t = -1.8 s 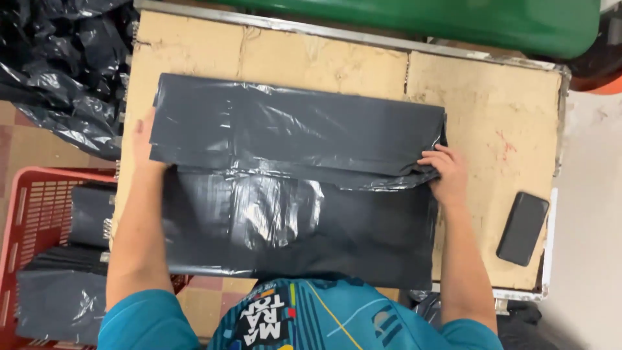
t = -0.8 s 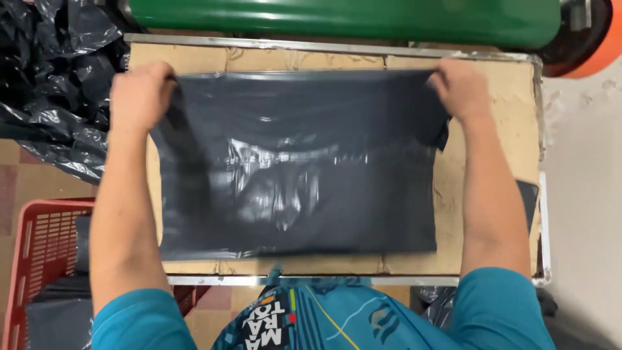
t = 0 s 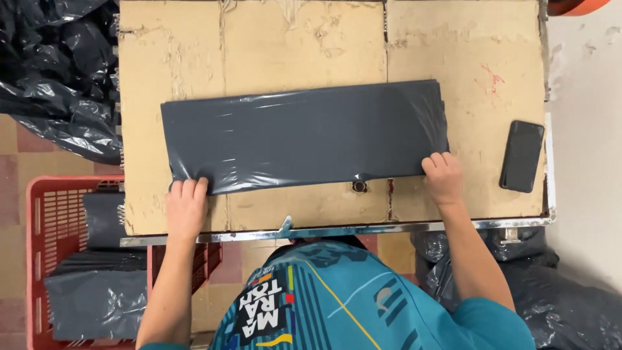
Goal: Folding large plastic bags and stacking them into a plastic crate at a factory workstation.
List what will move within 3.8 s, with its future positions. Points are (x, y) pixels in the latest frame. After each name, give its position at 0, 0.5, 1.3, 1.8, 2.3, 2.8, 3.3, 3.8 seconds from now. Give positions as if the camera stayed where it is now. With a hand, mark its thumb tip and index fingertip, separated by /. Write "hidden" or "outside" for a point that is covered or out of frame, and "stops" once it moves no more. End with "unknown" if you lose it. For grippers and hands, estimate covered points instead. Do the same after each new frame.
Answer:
black plastic bag bundle: (305, 136) (305, 134) (307, 138) (306, 141) (306, 172) (372, 154) (372, 154) (364, 153)
left hand: (202, 191)/(205, 181) (215, 184)/(221, 173) (257, 154)/(225, 131) (222, 147)/(190, 122) (274, 241)/(261, 234) (299, 152)/(297, 155) (298, 155)/(289, 156) (370, 140)/(362, 108)
right hand: (435, 161)/(429, 170) (408, 152)/(405, 154) (370, 131)/(393, 105) (389, 102)/(417, 82) (290, 230)/(279, 202) (387, 189)/(359, 186) (411, 164)/(422, 157) (415, 136)/(430, 121)

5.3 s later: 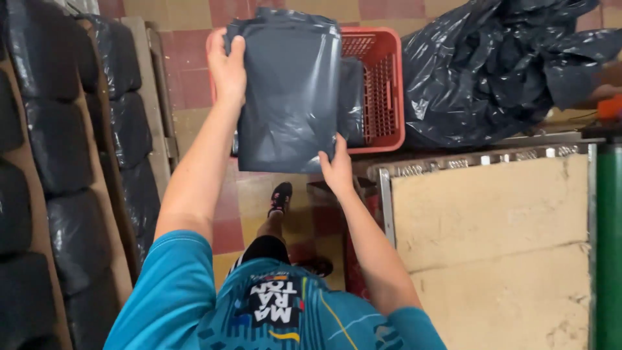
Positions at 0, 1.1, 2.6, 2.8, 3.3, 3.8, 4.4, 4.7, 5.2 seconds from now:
black plastic bag bundle: (288, 95) (261, 92) stops
left hand: (236, 39)/(232, 31) (358, 157)/(356, 139) (499, 271)/(495, 263) (500, 269)/(494, 262) (502, 269)/(494, 264) (502, 270)/(492, 264) (493, 264)/(488, 260) stops
right hand: (322, 151)/(335, 132) (391, 310)/(407, 292) outside outside outside outside outside stops

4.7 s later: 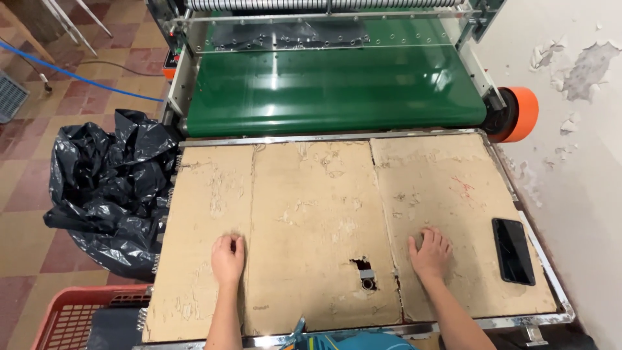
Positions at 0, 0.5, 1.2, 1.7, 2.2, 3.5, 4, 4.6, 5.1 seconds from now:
black plastic bag bundle: (290, 33) (290, 33) (290, 33) (290, 33) (285, 95) (321, 334) (293, 290) outside outside
left hand: (240, 239)/(238, 241) (240, 238)/(237, 242) (260, 225)/(258, 226) (283, 149)/(285, 155) (276, 142)/(283, 142) outside/(366, 349) outside outside outside
right hand: (412, 238)/(423, 233) (413, 238)/(424, 233) (368, 240)/(376, 227) (358, 239)/(368, 223) (359, 240)/(369, 224) outside/(444, 341) outside outside outside

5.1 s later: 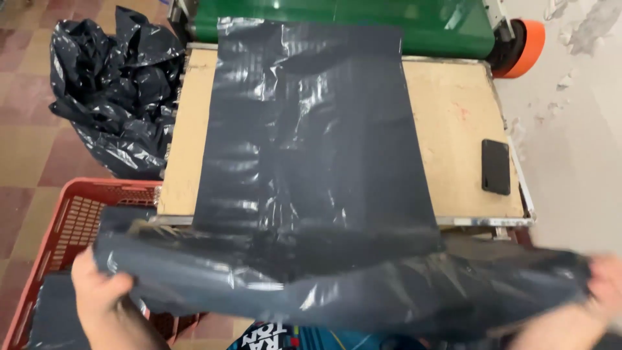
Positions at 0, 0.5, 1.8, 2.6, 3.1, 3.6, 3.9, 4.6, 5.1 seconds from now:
black plastic bag bundle: (313, 180) (320, 92) (323, 126) (316, 127) (310, 121) (306, 122) (307, 118) (308, 130) (308, 137)
left hand: (135, 265)/(136, 238) (222, 157)/(207, 169) (207, 191)/(205, 191) (203, 206)/(193, 212) (298, 155)/(295, 136) (285, 96)/(272, 82) (305, 99)/(297, 85) (208, 95)/(227, 100) (208, 102)/(199, 89)
right hand: (597, 303)/(590, 282) (420, 154)/(425, 160) (425, 195)/(429, 198) (425, 211)/(433, 204) (322, 157)/(320, 139) (376, 75)/(388, 65) (377, 70)/(392, 67) (406, 125)/(398, 117) (410, 123)/(399, 118)

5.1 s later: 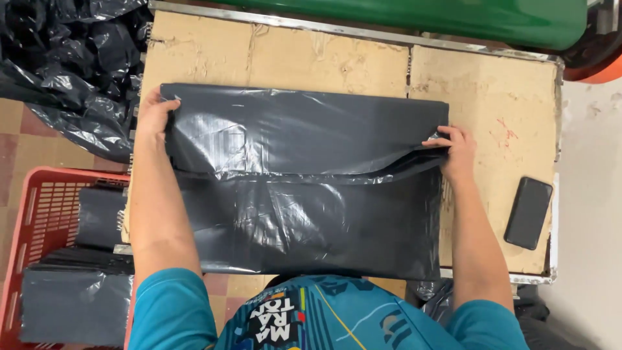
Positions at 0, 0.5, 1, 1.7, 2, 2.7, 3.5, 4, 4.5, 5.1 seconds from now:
black plastic bag bundle: (303, 183) (305, 182) (310, 164) (313, 160) (310, 167) (311, 163) (309, 159) (321, 222) (361, 182) (365, 188)
left hand: (181, 103)/(169, 84) (272, 119)/(264, 92) (197, 72)/(191, 67) (199, 194)/(198, 189) (218, 217)/(211, 202) (262, 160)/(243, 136) (233, 208)/(239, 191) (305, 219)/(304, 221) (296, 188)/(291, 192) (346, 144)/(336, 134)
right hand: (437, 150)/(424, 144) (356, 132)/(360, 105) (440, 88)/(445, 84) (435, 195)/(434, 200) (415, 218)/(417, 210) (362, 159)/(382, 137) (317, 203)/(317, 176) (308, 265)/(309, 258) (360, 243)/(359, 235) (366, 249)/(365, 248)

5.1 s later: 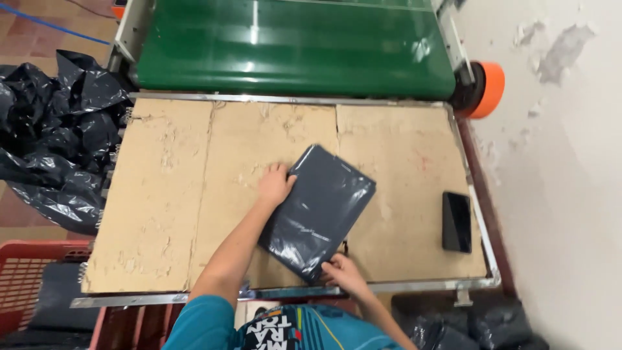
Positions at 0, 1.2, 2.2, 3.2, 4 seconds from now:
black plastic bag bundle: (317, 212) outside outside outside outside
left hand: (294, 176)/(286, 170) outside outside outside (204, 222)/(200, 214)
right hand: (323, 264)/(324, 265) outside/(46, 346) outside outside (321, 228)/(328, 215)

